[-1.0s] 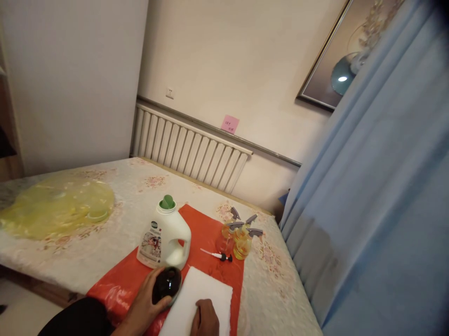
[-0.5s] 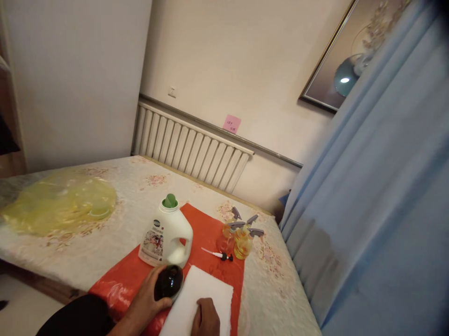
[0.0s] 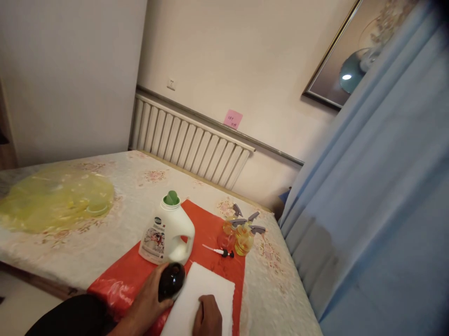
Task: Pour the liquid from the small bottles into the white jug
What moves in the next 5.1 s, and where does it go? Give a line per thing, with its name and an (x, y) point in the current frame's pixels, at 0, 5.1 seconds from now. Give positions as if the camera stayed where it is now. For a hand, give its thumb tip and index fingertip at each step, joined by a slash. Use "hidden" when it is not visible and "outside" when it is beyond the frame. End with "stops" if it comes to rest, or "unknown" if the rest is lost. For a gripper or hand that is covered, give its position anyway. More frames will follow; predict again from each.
white detergent jug with green spout: (168, 233) (168, 212)
small dark round bottle: (170, 281) (181, 276)
left hand: (164, 296)/(169, 264) (170, 298)/(187, 260)
right hand: (205, 305)/(199, 302) (183, 217)/(182, 213)

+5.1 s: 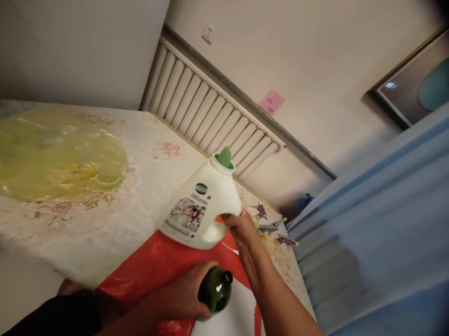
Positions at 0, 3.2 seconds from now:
white detergent jug with green spout: (203, 205) (291, 309)
small dark round bottle: (215, 289) (206, 260)
left hand: (204, 318)/(221, 269) (202, 276)/(213, 250)
right hand: (228, 220)/(227, 214) (284, 282)/(273, 270)

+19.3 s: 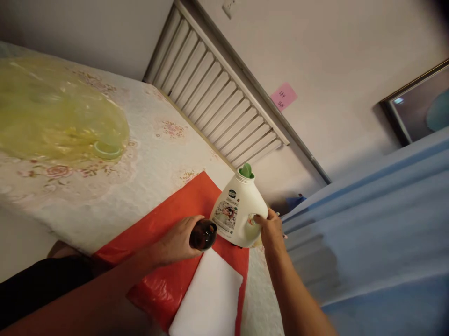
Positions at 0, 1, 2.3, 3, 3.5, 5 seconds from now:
white detergent jug with green spout: (239, 211) (200, 207) stops
small dark round bottle: (203, 235) (201, 259) (195, 256) (197, 256) stops
black pump head with white tube: hidden hidden (254, 273) outside outside (253, 274)
left hand: (205, 245)/(210, 224) (199, 274)/(209, 248) (191, 270)/(198, 235) (197, 269)/(198, 234) (196, 269)/(198, 236) (196, 274)/(199, 239)
right hand: (256, 217)/(256, 210) (220, 224)/(223, 212) (251, 278)/(249, 276) outside outside (252, 279)/(248, 276)

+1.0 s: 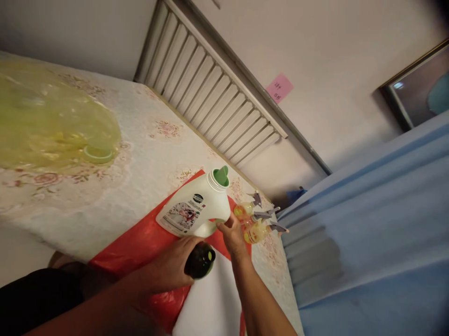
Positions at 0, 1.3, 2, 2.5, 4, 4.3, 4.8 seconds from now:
black pump head with white tube: hidden (256, 270) outside outside (254, 273) (233, 252) (210, 253)
left hand: (199, 275)/(208, 249) (191, 271)/(197, 236) (198, 269)/(197, 235) (197, 270)/(197, 236) stops
right hand: (219, 223)/(221, 211) (253, 275)/(251, 274) outside outside (253, 278)/(249, 275) (233, 257)/(233, 250) (204, 257)/(206, 240)

